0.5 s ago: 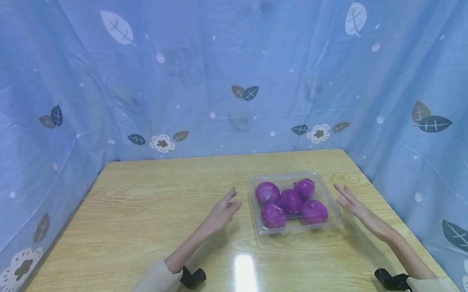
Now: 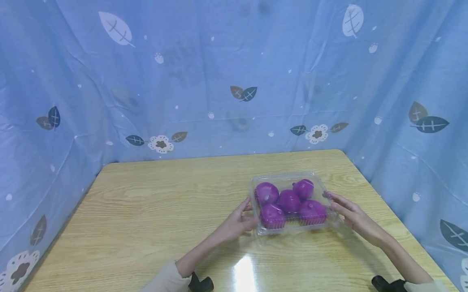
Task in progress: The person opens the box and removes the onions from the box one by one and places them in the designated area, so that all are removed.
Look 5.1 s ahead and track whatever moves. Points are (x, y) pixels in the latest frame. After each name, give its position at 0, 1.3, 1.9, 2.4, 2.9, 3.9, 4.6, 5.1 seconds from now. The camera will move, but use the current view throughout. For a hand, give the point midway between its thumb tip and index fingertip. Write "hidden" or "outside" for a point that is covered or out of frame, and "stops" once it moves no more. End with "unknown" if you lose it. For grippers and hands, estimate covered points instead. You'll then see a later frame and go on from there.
clear plastic clamshell box: (293, 202) (293, 201) (295, 202) (295, 202) (295, 201) (296, 198) (302, 190) (304, 200)
left hand: (256, 208) (263, 219) (262, 218) (261, 219) (261, 222) (259, 186) (261, 145) (264, 153)
right hand: (332, 199) (331, 214) (331, 217) (337, 211) (335, 216) (334, 217) (352, 243) (355, 245)

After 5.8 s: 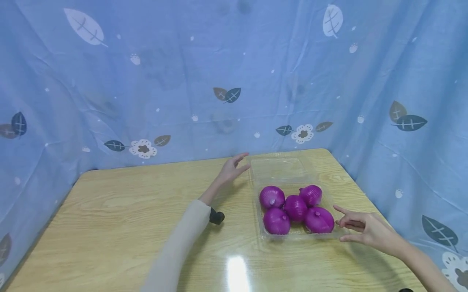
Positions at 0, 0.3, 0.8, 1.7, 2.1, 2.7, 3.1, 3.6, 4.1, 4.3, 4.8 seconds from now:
purple onion: (295, 208) (295, 208) (295, 208) (294, 200) (280, 196) (267, 215) (258, 213) (244, 217) (234, 193) (232, 185) (224, 167)
left hand: (251, 159) (262, 179) (295, 200) (305, 202) (287, 186) (278, 202) (271, 213) (258, 217) (246, 193) (242, 184) (234, 166)

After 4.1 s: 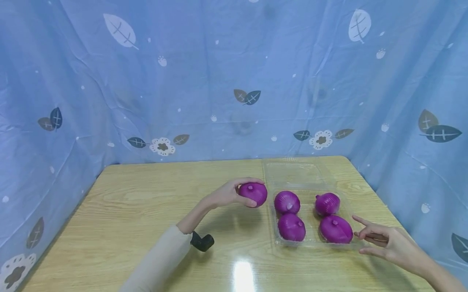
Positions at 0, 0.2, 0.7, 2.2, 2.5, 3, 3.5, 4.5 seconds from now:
purple onion: (252, 194) (249, 186) (241, 168) stops
left hand: (261, 195) (258, 187) (249, 168) (245, 170) (243, 166) (240, 166) (255, 182) (294, 211)

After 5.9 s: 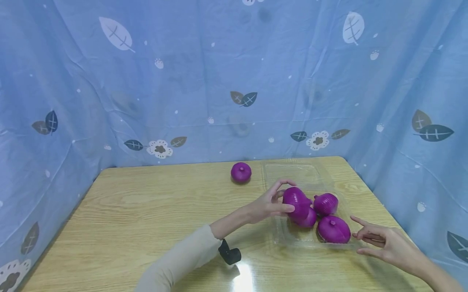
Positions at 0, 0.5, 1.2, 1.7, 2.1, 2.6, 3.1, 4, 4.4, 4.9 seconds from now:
purple onion: (296, 204) (291, 210) (270, 228) (251, 207) (237, 192) (221, 175) (216, 172) (210, 172) stops
left hand: (297, 198) (301, 210) (276, 235) (256, 213) (240, 196) (224, 177) (221, 174) (214, 173) (212, 173) (211, 171)

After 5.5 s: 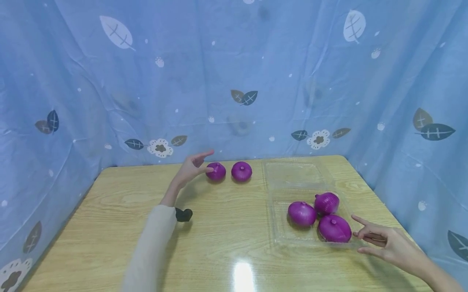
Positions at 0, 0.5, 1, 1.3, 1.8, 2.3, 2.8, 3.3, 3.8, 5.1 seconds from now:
purple onion: (302, 214) (302, 214) (302, 214) (302, 214) (302, 214) (307, 218) (307, 211) (302, 208) (284, 201) (211, 184)
left hand: (213, 161) (230, 167) (273, 185) (291, 197) (308, 209) (319, 225) (321, 215) (315, 212) (297, 205) (220, 188)

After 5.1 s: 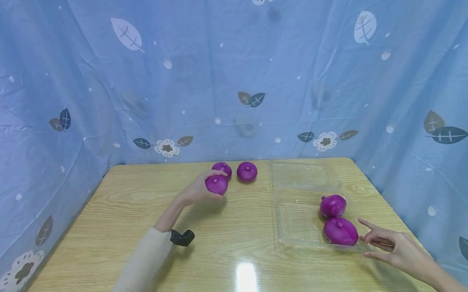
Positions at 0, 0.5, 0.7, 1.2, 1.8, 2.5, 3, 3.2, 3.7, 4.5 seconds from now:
purple onion: (216, 184) (198, 180) (194, 179) (190, 176) (191, 172) stops
left hand: (226, 188) (206, 184) (202, 182) (197, 177) (195, 173) (194, 173) (193, 172) (192, 174) (191, 175) (187, 157)

